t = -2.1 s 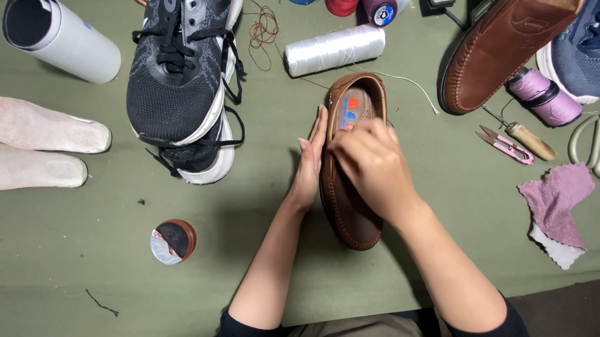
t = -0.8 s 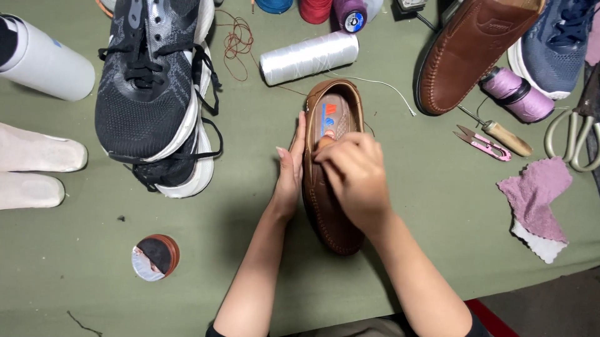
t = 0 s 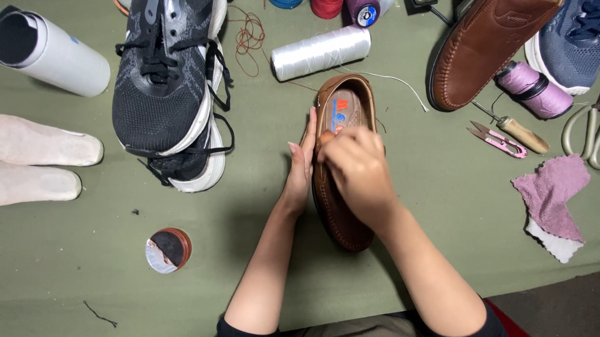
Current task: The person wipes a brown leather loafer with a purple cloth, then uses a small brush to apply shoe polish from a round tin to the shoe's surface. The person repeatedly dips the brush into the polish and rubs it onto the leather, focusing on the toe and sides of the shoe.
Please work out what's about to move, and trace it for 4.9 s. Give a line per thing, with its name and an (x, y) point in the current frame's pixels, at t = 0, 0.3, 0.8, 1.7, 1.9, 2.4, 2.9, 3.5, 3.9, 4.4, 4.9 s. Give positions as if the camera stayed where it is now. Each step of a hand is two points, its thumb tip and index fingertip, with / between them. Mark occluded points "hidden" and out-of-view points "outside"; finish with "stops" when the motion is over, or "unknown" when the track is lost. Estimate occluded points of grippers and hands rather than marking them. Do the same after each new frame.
orange polish-stained sponge: (326, 139) (325, 158) (325, 178) (351, 172) (347, 141) (381, 141) (388, 145) (389, 162) (382, 163) (335, 136) (382, 137)
right hand: (326, 151)/(326, 161) (325, 168)/(327, 181) (326, 185)/(325, 196) (349, 180)/(344, 186) (343, 153)/(340, 163) (374, 147)/(369, 157) (379, 153)/(376, 162) (378, 167)/(376, 174) (374, 166)/(369, 175) (330, 148)/(323, 156) (378, 142)/(369, 151)

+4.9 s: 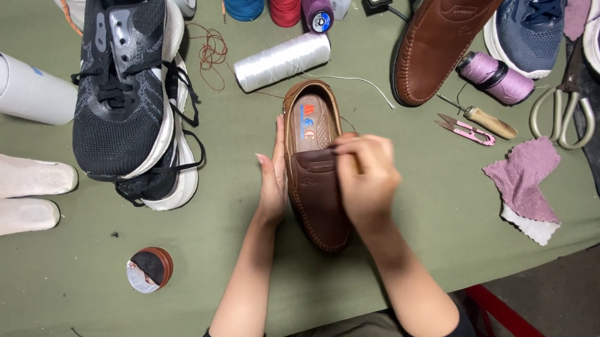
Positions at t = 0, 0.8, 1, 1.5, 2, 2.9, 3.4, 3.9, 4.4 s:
orange polish-stained sponge: (345, 140) (357, 176) (359, 202) (359, 205) (409, 225) (344, 232) (297, 227) (282, 248) (276, 248)
round shoe polish tin: (150, 270) (150, 270) (150, 270) (150, 270) (150, 270) (187, 269) (270, 243) (271, 251) (265, 255)
left hand: (262, 155)/(285, 115) (263, 155)/(288, 115) (262, 156)/(287, 115) (256, 156)/(286, 117) (253, 264)/(217, 238) (216, 276)/(140, 273) (293, 249)/(243, 233) (288, 259)/(241, 242) (283, 261)/(234, 246)
right hand: (342, 145)/(333, 155) (357, 179)/(360, 187) (359, 207)/(364, 213) (353, 208)/(354, 215) (425, 216)/(411, 203) (359, 231)/(351, 224) (295, 241)/(289, 223) (290, 258)/(283, 253) (284, 269)/(273, 261)

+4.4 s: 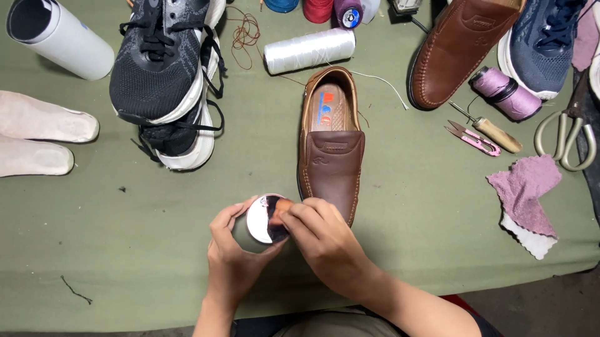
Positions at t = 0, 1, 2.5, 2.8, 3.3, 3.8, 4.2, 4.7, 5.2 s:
orange polish-stained sponge: (281, 210) (377, 185) (358, 120) (351, 115) (333, 136) (337, 118) (336, 111) (333, 129) (334, 143)
round shoe polish tin: (268, 219) (156, 194) stops
left hand: (282, 233)/(239, 206) (314, 234)/(257, 194) (341, 218)/(301, 165) (339, 217)/(298, 164) (335, 218)/(293, 162) (334, 219)/(291, 164) (331, 218)/(287, 162) stops
right hand: (286, 230)/(276, 222) (394, 179)/(376, 168) (359, 134)/(360, 115) (352, 132)/(348, 118) (336, 150)/(329, 139) (340, 135)/(331, 130) (339, 127)/(332, 123) (337, 141)/(331, 134) (334, 152)/(331, 144)

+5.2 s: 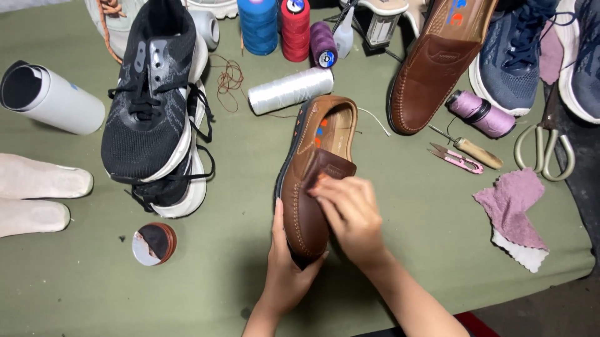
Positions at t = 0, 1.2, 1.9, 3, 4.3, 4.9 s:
brown leather loafer: (314, 178) (312, 177) (312, 179) (310, 178) (300, 175) (299, 174)
orange polish-stained sponge: (320, 183) (323, 170) (314, 190) (310, 157) (334, 160) (330, 189)
right hand: (320, 191)/(317, 184) (323, 181)/(320, 178) (316, 197)/(310, 194) (313, 164)/(306, 162) (334, 167)/(330, 166) (330, 190)/(328, 191)

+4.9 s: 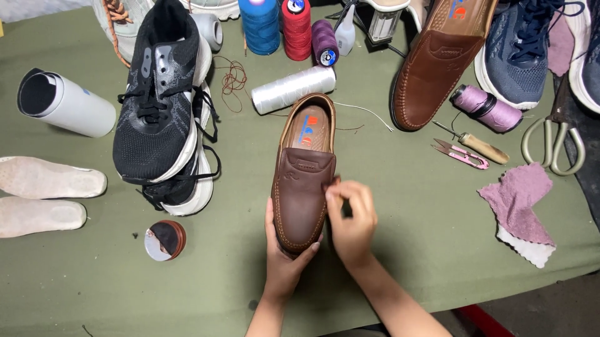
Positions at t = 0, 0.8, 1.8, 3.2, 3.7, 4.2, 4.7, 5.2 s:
brown leather loafer: (304, 172) (304, 172) (305, 174) (308, 176) (311, 175) (313, 175) stops
orange polish-stained sponge: (334, 186) (336, 161) (336, 183) (332, 193) (335, 180) (341, 163) (348, 163) (351, 168)
right hand: (335, 188)/(332, 188) (335, 170)/(333, 170) (336, 184)/(333, 185) (334, 196)/(330, 196) (336, 186)/(332, 187) (339, 171)/(333, 172) (346, 173)/(341, 172) (350, 176)/(345, 175)

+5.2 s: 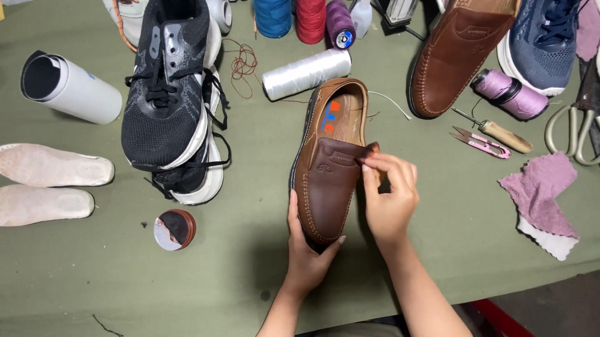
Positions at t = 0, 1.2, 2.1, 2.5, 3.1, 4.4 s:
orange polish-stained sponge: (369, 154) (359, 174) (359, 176) (345, 181) (355, 167) (314, 161)
right hand: (368, 163)/(362, 161) (360, 179)/(356, 175) (359, 182)/(354, 179) (342, 188)/(338, 185) (350, 174)/(346, 173) (313, 174)/(308, 170)

